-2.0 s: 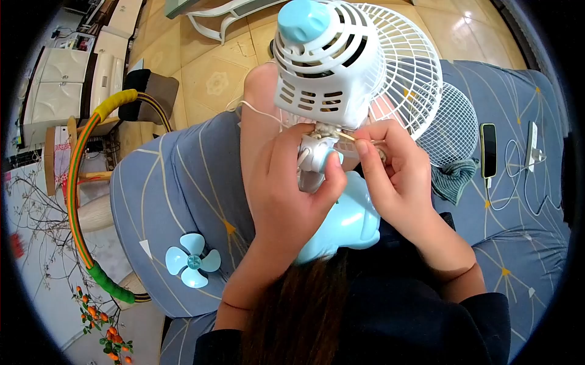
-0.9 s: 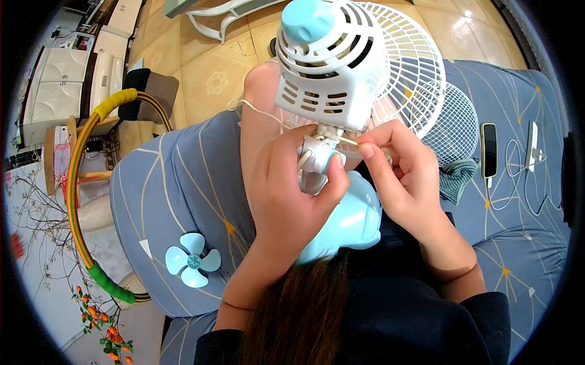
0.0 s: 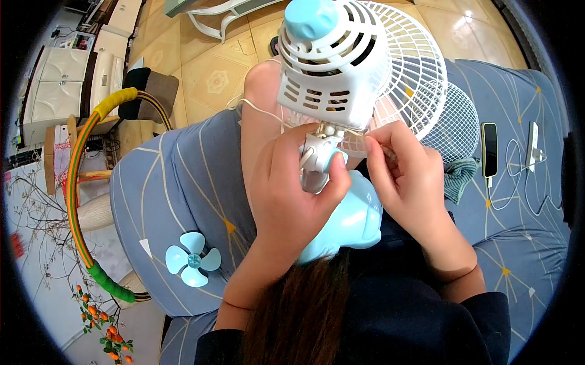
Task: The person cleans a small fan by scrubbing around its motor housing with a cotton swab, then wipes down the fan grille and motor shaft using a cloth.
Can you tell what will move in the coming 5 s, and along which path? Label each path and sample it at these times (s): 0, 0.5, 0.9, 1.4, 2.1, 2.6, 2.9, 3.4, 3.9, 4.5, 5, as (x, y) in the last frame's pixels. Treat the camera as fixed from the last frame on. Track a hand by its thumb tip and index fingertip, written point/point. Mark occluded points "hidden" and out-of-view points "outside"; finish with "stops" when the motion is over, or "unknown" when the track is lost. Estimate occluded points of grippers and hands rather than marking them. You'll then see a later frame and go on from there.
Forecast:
cotton swab: (360, 136) (358, 139) (367, 139) (367, 148) (419, 113) (413, 114) (415, 118) (405, 126) (406, 128) (400, 144) (390, 139)
right hand: (365, 147)/(373, 147) (366, 149)/(371, 149) (374, 146)/(376, 146) (374, 153)/(377, 153) (429, 115)/(426, 118) (418, 117)/(422, 121) (420, 123)/(425, 125) (408, 135)/(418, 137) (410, 134)/(417, 138) (401, 157)/(412, 158) (395, 151)/(402, 154)

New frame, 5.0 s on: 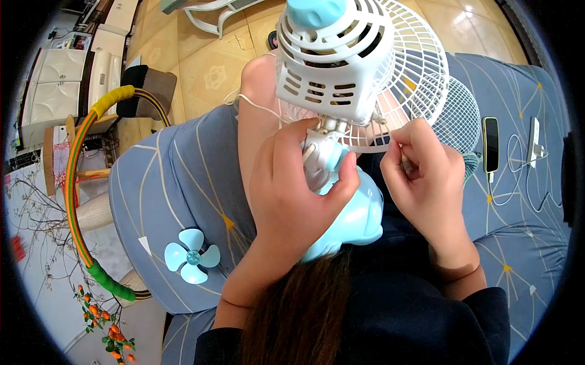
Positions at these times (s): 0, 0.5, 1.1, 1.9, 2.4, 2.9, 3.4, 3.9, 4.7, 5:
cotton swab: (388, 131) (391, 149) (369, 139) (372, 145) (371, 141) (362, 136) (359, 135) (362, 136) (359, 130) (357, 124)
right hand: (394, 144)/(401, 147) (397, 164)/(407, 164) (378, 148)/(383, 148) (376, 162)/(387, 158) (373, 156)/(382, 152) (363, 148)/(374, 144) (363, 150)/(370, 144) (366, 151)/(372, 145) (366, 146)/(372, 142) (362, 141)/(371, 137)

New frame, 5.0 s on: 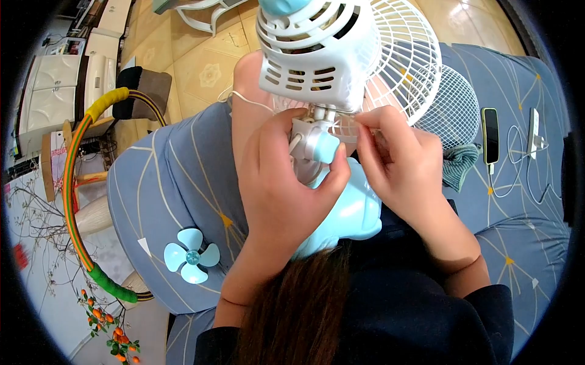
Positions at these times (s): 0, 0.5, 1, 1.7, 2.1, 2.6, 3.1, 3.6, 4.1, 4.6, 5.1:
cotton swab: (351, 116) (365, 139) (361, 131) (362, 128) (409, 119) (429, 87) (453, 52) (456, 55) (445, 53) (439, 74) (392, 112)
left hand: (334, 152)/(299, 113) (332, 152)/(297, 113) (331, 151)/(296, 113) (329, 150)/(296, 112) (328, 150)/(293, 112) (324, 147)/(291, 107) (327, 145)/(292, 103) (327, 141)/(295, 102) (330, 141)/(295, 100) (330, 141)/(293, 101) (332, 141)/(297, 99)
right hand: (356, 134)/(366, 130) (371, 150)/(383, 153) (369, 143)/(378, 143) (375, 135)/(380, 139) (414, 109)/(415, 121) (432, 86)/(434, 95) (457, 55)/(465, 53) (465, 56)/(461, 53) (448, 55)/(441, 49) (437, 78)/(425, 57) (388, 123)/(377, 95)

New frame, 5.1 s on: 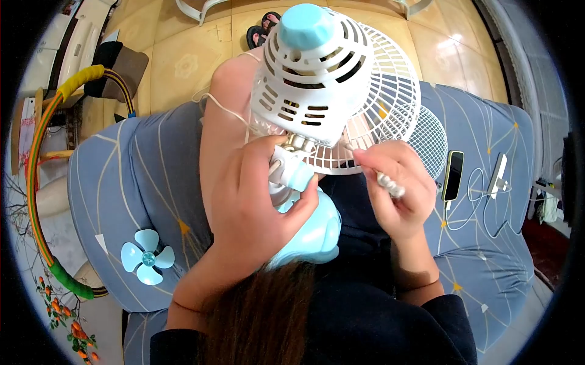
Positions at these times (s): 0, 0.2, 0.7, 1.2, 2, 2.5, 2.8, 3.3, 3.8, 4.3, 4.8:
cotton swab: (370, 167) (357, 165) (353, 165) (349, 162) (346, 159) (350, 160) (354, 167) (345, 160) (347, 161) (357, 164) (352, 162)
right hand: (363, 174)/(361, 151) (359, 177)/(356, 153) (355, 178)/(349, 154) (353, 172)/(345, 153) (350, 176)/(345, 154) (355, 174)/(347, 155) (358, 179)/(350, 161) (348, 178)/(342, 155) (350, 181)/(345, 159) (354, 173)/(347, 152) (354, 170)/(348, 153)

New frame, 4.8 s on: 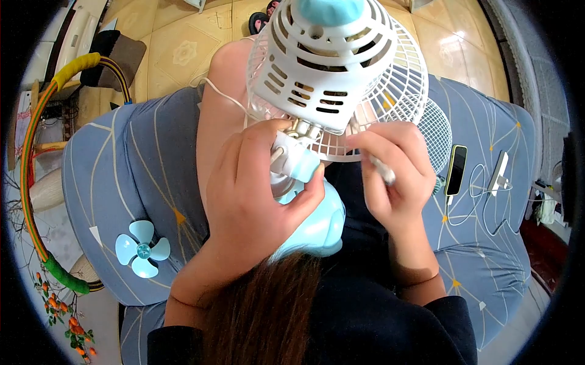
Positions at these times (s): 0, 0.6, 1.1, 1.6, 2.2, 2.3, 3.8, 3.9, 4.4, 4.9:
small white and blue fan: (319, 110) (317, 107) (319, 104) (316, 104) (315, 106) (316, 107) (314, 120) (314, 120) (311, 124) (312, 117)
cotton swab: (363, 149) (342, 159) (342, 148) (338, 153) (331, 148) (328, 145) (316, 155) (316, 155) (310, 151) (328, 150)
left hand: (308, 171)/(287, 125) (309, 170)/(281, 124) (313, 165)/(280, 119) (311, 164)/(277, 121) (309, 164)/(278, 121) (309, 165)/(278, 122) (306, 181)/(282, 139) (305, 182)/(280, 139) (300, 183)/(277, 135) (297, 176)/(274, 130)
right hand: (364, 158)/(360, 139) (343, 172)/(347, 159) (351, 161)/(355, 152) (343, 167)/(352, 163) (340, 160)/(345, 157) (340, 157)/(343, 156) (324, 162)/(329, 158) (324, 163)/(329, 159) (321, 161)/(325, 158) (334, 160)/(339, 153)

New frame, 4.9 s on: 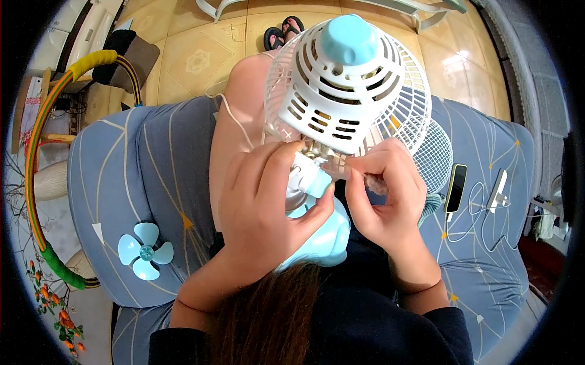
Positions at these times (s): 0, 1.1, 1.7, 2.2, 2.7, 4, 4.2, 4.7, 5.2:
cotton swab: (345, 164) (341, 164) (328, 163) (333, 163) (337, 162) (331, 155) (347, 162) (315, 155) hidden
left hand: (315, 186)/(299, 144) (315, 199)/(298, 200) (318, 203)/(300, 229) (318, 203)/(300, 229) unknown
right hand: (349, 173)/(355, 167) (346, 170)/(353, 168) (336, 171)/(342, 169) (340, 172)/(348, 170) (344, 167)/(351, 167) (340, 167)/(344, 160) (359, 169)/(361, 159) (349, 178)/(336, 148) (324, 164)/(321, 144)

